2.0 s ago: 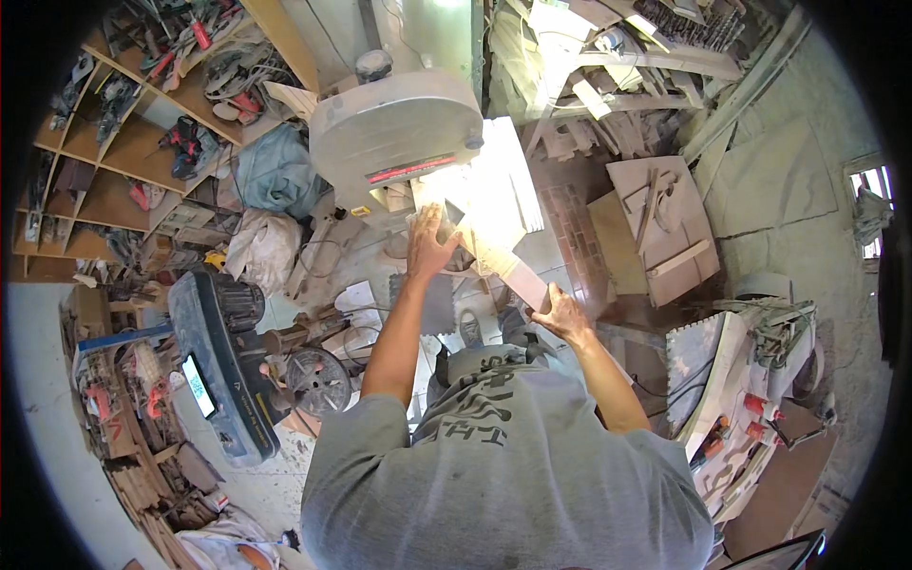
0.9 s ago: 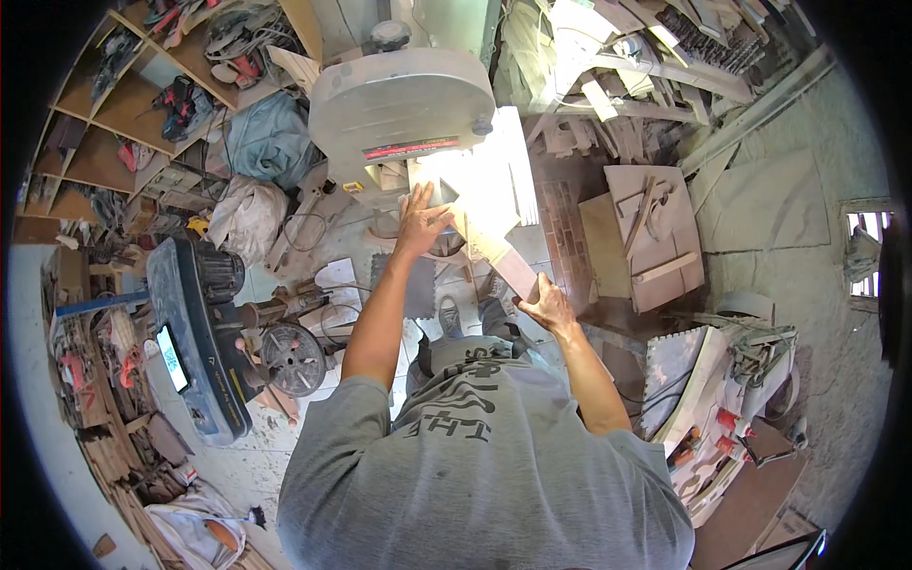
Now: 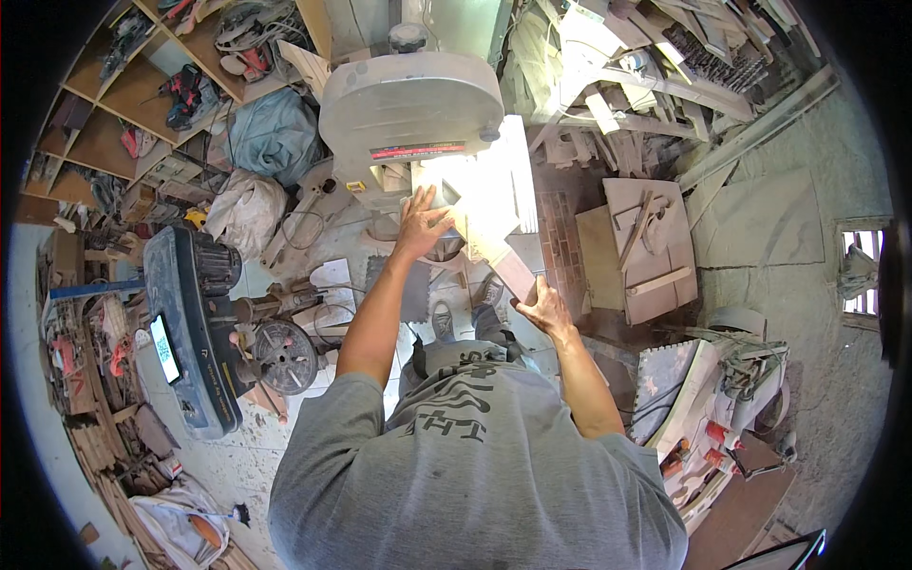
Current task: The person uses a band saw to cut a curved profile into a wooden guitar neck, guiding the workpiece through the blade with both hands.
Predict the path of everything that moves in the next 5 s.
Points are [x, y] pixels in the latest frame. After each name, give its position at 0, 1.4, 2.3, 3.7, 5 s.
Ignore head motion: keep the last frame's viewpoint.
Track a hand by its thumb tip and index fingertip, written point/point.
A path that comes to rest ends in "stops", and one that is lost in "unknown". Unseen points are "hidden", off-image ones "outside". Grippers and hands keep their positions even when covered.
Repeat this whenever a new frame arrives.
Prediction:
wooden guitar neck: [512, 269] [514, 268] [516, 265] [518, 264] [534, 257]
right hand: [515, 303]/[538, 285] [516, 300]/[540, 283] [520, 299]/[541, 278] [523, 296]/[544, 272] [543, 289]/[560, 265]

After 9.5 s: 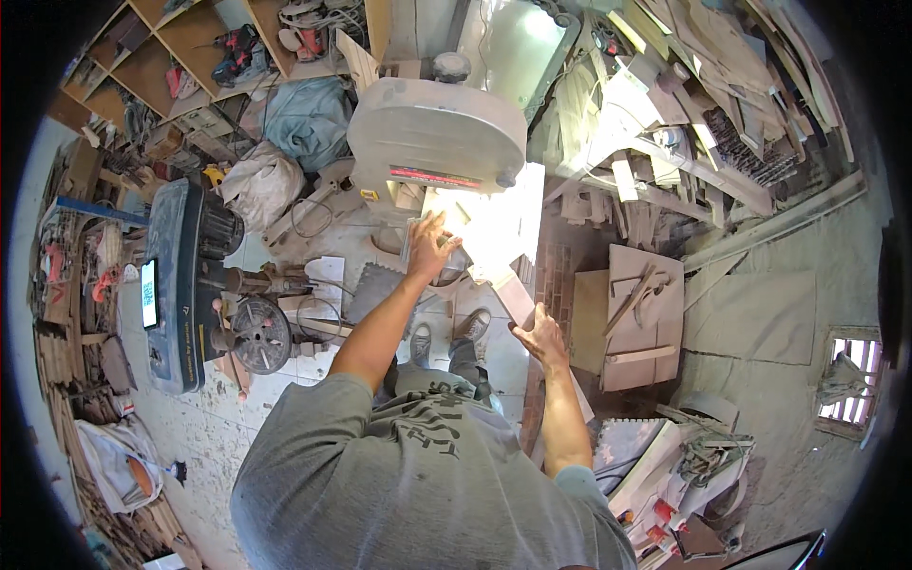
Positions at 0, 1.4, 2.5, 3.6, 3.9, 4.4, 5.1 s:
left hand: [461, 241]/[451, 235] [458, 232]/[444, 211] [460, 239]/[451, 223] [457, 235]/[451, 221] stops
right hand: [514, 329]/[536, 312] [504, 326]/[529, 312] [503, 321]/[527, 309] [503, 315]/[529, 304] stops

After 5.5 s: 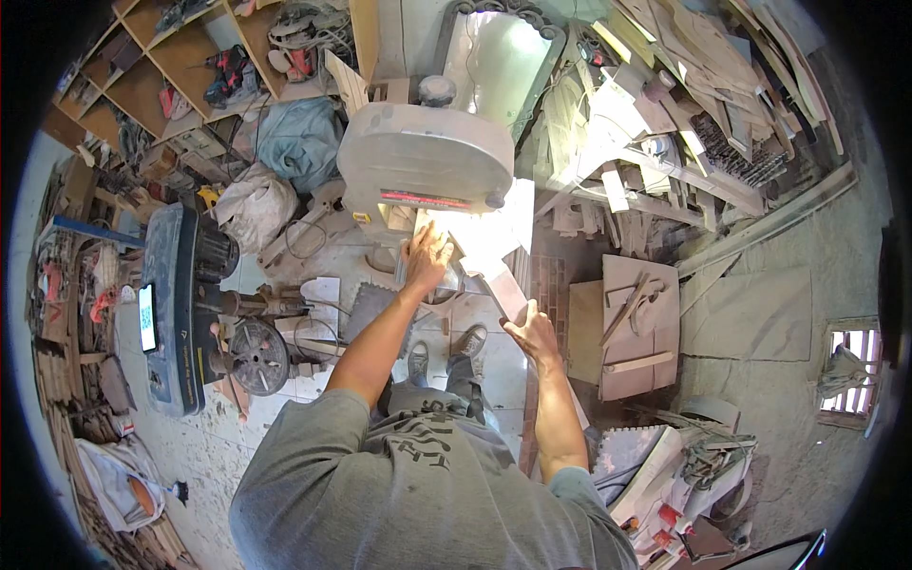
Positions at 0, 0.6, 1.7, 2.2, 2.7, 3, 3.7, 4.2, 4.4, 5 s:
wooden guitar neck: [507, 292] [509, 289] [510, 284] [509, 281] [508, 278] [508, 278] stops
left hand: [451, 248]/[443, 233] [451, 246]/[444, 231] [449, 239]/[447, 230] [447, 238]/[447, 225] [448, 238]/[443, 222] [445, 241]/[442, 219] [450, 233]/[446, 220] [451, 231]/[446, 219] [452, 233]/[446, 218] [450, 233]/[441, 210]
right hand: [504, 323]/[529, 313] [507, 320]/[530, 309] [509, 314]/[531, 304] [508, 310]/[532, 300] [506, 309]/[533, 295] [505, 308]/[531, 294] [504, 305]/[530, 291] [504, 302]/[530, 289] stops

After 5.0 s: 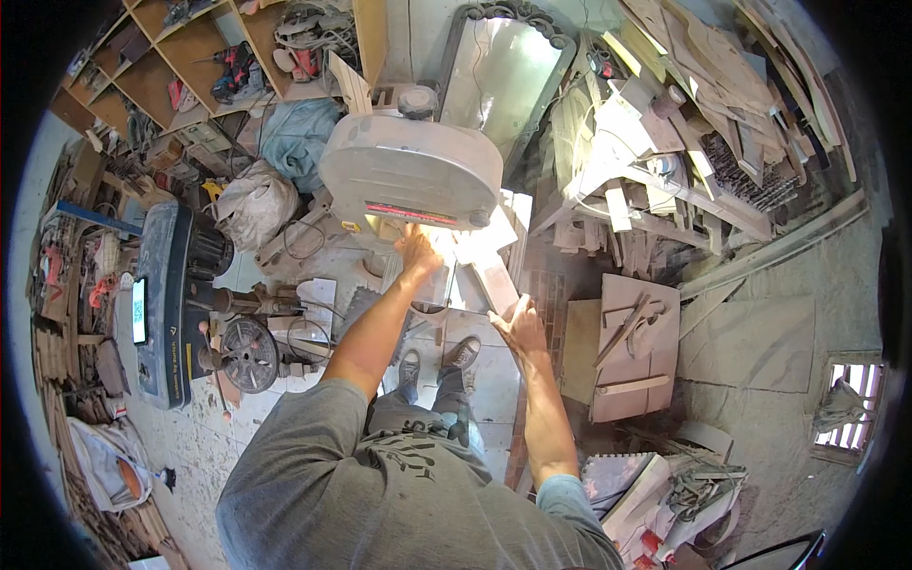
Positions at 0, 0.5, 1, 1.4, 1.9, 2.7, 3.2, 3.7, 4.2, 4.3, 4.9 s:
wooden guitar neck: [499, 288] [498, 286] [500, 283] [502, 280] [505, 293] [499, 361] [475, 361] [472, 347] [476, 327] [477, 326] [483, 323]
left hand: [443, 245]/[436, 222] [441, 245]/[435, 223] [443, 237]/[437, 227] [438, 238]/[432, 224] [424, 241]/[425, 231] [455, 330]/[455, 332] [447, 310]/[448, 316] [444, 287]/[437, 284] [447, 285]/[440, 267] stops
right hand: [493, 315]/[522, 305] [491, 311]/[521, 301] [490, 309]/[523, 299] [495, 306]/[524, 300] [501, 323]/[528, 317] [481, 384]/[509, 374] [458, 397]/[490, 380] [458, 389]/[494, 374] [462, 373]/[500, 358] [462, 373]/[500, 358] [471, 367]/[506, 353]

